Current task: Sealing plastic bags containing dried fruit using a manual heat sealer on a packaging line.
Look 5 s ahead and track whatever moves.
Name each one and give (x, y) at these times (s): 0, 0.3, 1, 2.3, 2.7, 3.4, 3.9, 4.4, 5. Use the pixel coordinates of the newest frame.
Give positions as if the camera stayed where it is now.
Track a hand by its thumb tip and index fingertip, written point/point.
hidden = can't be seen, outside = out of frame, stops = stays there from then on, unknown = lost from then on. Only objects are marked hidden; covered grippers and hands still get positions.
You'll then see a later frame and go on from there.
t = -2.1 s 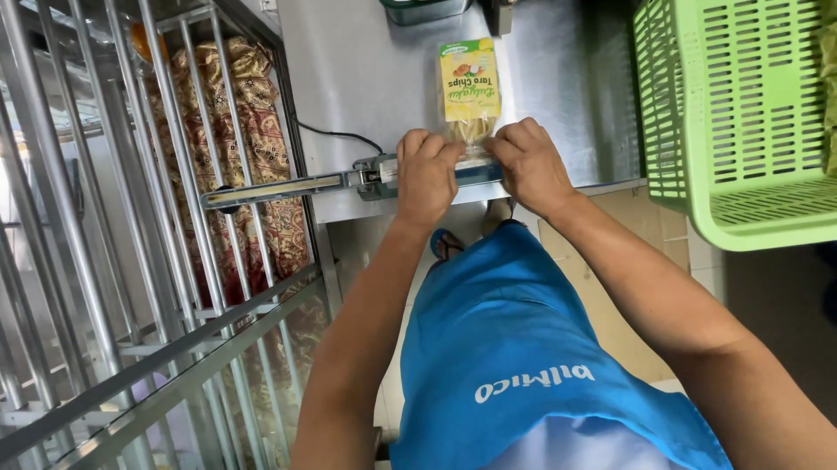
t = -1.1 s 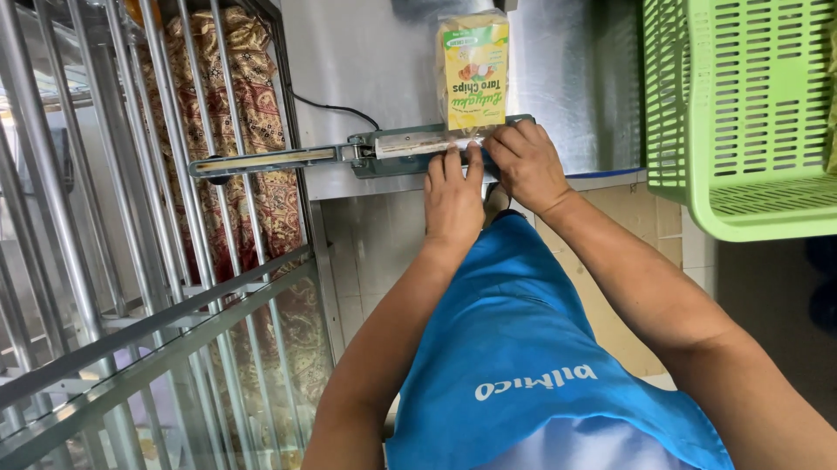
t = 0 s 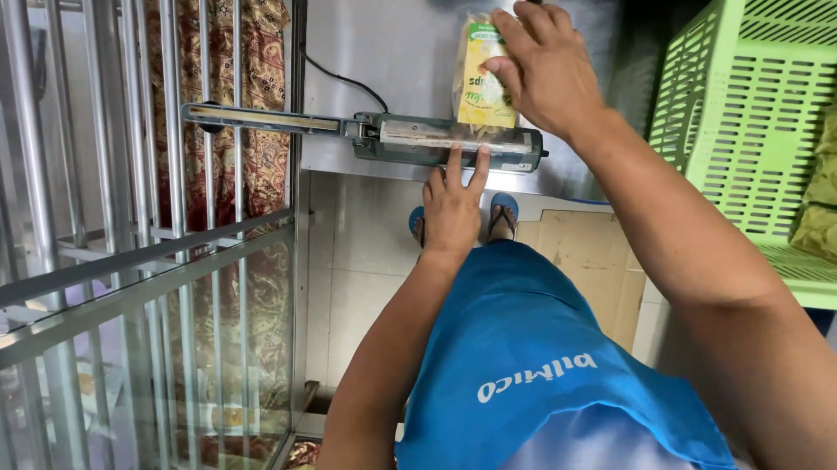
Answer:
yellow-labelled bag of taro chips: (485, 76) (510, 58) (502, 75) (498, 73) (497, 74) (498, 76) (498, 74) (498, 74) (482, 47)
blue-grey heat sealer lever with black knob: (268, 119) (268, 119) (376, 100) (443, 144) (442, 140) (440, 141) (441, 141) (442, 140) (402, 141)
left hand: (459, 195)/(483, 150) (464, 193)/(482, 163) (471, 198)/(482, 172) (477, 205)/(485, 161) (479, 200)/(484, 159) (473, 191)/(487, 160) (473, 191)/(487, 160) (476, 194)/(487, 160) (465, 204)/(486, 155)
right hand: (487, 62)/(499, 14) (410, 95)/(408, 51) (370, 173)/(358, 104) (493, 127)/(511, 136) (494, 128)/(514, 141) (495, 127)/(515, 142) (499, 126)/(516, 143) (500, 123)/(520, 143) (488, 147)/(444, 87)

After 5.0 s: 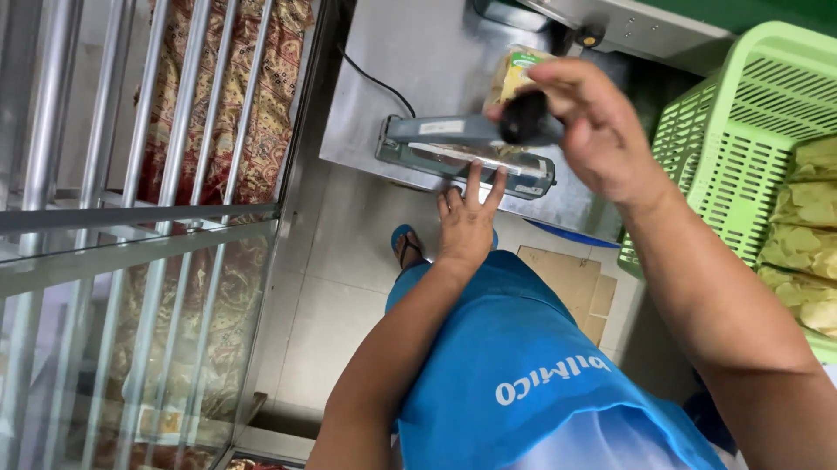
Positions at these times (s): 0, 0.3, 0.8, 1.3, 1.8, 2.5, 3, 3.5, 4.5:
yellow-labelled bag of taro chips: (515, 76) (524, 105) (524, 106) (521, 103) (523, 104) (525, 70) (234, 74) outside hidden
blue-grey heat sealer lever with black knob: (464, 129) (329, 76) (323, 111) (235, 160) stops
left hand: (473, 217)/(503, 173) (474, 212)/(485, 191) (476, 210)/(487, 193) (478, 166)/(479, 151) (541, 96)/(487, 68) (532, 67)/(500, 31) (263, 188)/(90, 10) unknown
right hand: (564, 136)/(524, 82) (327, 134)/(310, 73) (385, 134)/(372, 111) (515, 180)/(519, 171) (525, 177)/(519, 175) (530, 159)/(540, 136) (459, 180)/(459, 158) (412, 223)/(403, 209) (525, 187)/(523, 189)

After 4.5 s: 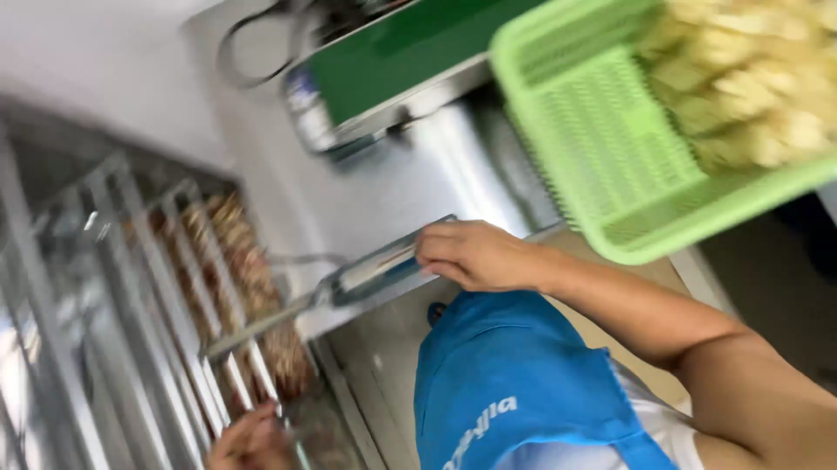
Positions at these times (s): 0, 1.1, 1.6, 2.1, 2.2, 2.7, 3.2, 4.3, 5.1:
yellow-labelled bag of taro chips: (674, 33) hidden (736, 7) outside outside outside outside outside outside
left hand: (277, 436)/(268, 406) (497, 137)/(502, 132) (477, 126)/(479, 119) (538, 54)/outside (531, 44)/outside (503, 26)/outside (512, 29)/outside (479, 9)/(472, 4) (489, 12)/(479, 8)

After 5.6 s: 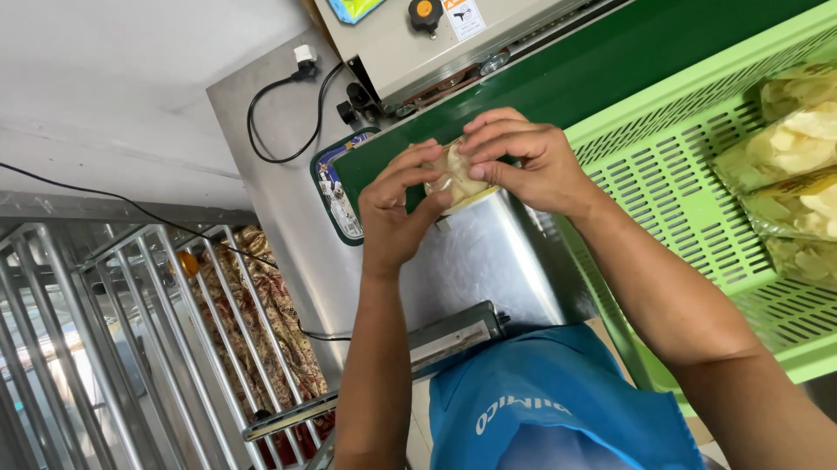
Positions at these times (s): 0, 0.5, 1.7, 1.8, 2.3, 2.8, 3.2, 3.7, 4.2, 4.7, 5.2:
yellow-labelled bag of taro chips: (458, 176) (458, 176) (465, 166) (466, 167) (463, 171) (467, 173) (468, 172) (470, 188) (454, 297) (415, 298) (424, 305)
left hand: (452, 191)/(441, 173) (449, 165)/(429, 147) (454, 156)/(448, 150) (451, 152)/(445, 140) (441, 154)/(443, 153) (441, 155)/(443, 149) (446, 161)/(447, 155) (441, 169)/(442, 174) (401, 278)/(400, 285) (413, 313)/(413, 312) (432, 350)/(436, 348)
right hand: (464, 176)/(468, 165) (461, 171)/(466, 162) (469, 144)/(466, 134) (467, 139)/(462, 130) (478, 135)/(465, 133) (476, 143)/(466, 137) (481, 143)/(476, 138) (473, 156)/(468, 148) (436, 255)/(430, 259) (441, 295)/(436, 300) (460, 336)/(457, 339)

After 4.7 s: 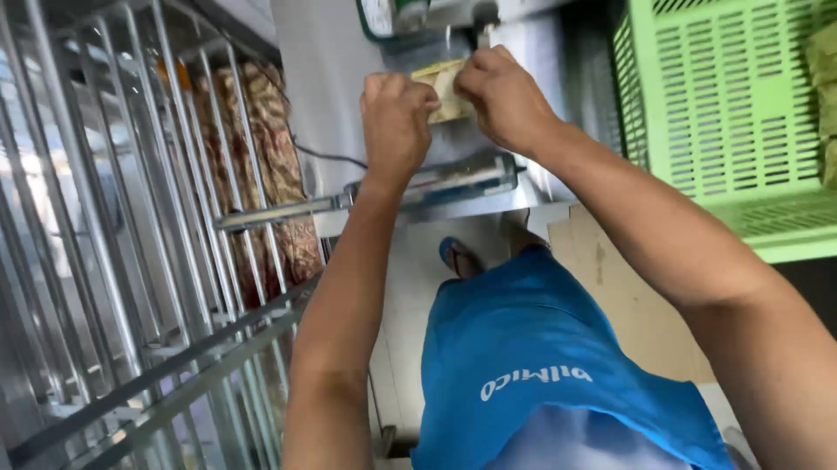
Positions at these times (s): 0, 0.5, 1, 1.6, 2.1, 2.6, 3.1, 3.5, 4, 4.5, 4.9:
yellow-labelled bag of taro chips: (445, 91) (446, 121) (448, 124) (445, 125) (445, 123) (444, 122) (449, 125) (445, 103) (447, 121) stops
blue-grey heat sealer lever with black knob: (281, 211) (281, 211) (281, 211) (281, 211) (281, 211) (281, 211) (286, 216) (356, 178) (429, 184) stops
left hand: (438, 105)/(437, 109) (442, 172)/(445, 177) (446, 191)/(449, 189) (448, 217)/(452, 191) (454, 229)/(454, 190) (458, 229)/(460, 191) (455, 233)/(456, 210) (451, 230)/(456, 206) (460, 229)/(464, 193) stops
right hand: (473, 97)/(466, 101) (474, 171)/(469, 175) (474, 184)/(468, 183) (474, 185)/(469, 186) (471, 187)/(468, 186) (464, 194)/(459, 194) (306, 223)/(288, 202) (341, 220)/(319, 173) (450, 150)/(481, 154) (464, 142)/(481, 147) (467, 141)/(479, 147)

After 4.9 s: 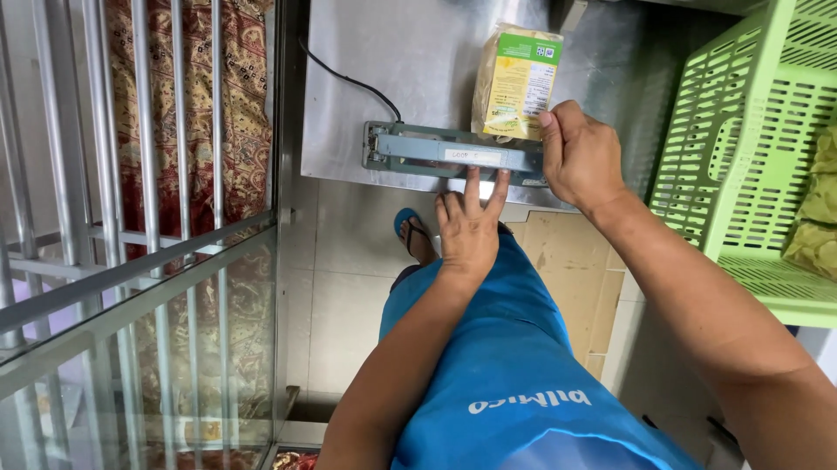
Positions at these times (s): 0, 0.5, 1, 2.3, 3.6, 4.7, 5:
yellow-labelled bag of taro chips: (518, 84) (518, 84) (517, 85) (528, 66) (527, 86) (537, 71) (539, 132)
blue-grey heat sealer lever with black knob: (462, 154) (462, 155) (462, 154) (357, 119) (283, 131) stops
left hand: (486, 211)/(506, 172) (486, 210)/(507, 172) (487, 210)/(506, 173) (474, 202)/(496, 174) (562, 77)/(493, 35) (559, 104)/outside (551, 228)/(445, 10)
right hand: (545, 117)/(548, 128) (548, 116)/(550, 131) (553, 115)/(554, 133) outside (531, 172)/(528, 168) (556, 206)/(556, 158) (567, 252)/(598, 70)

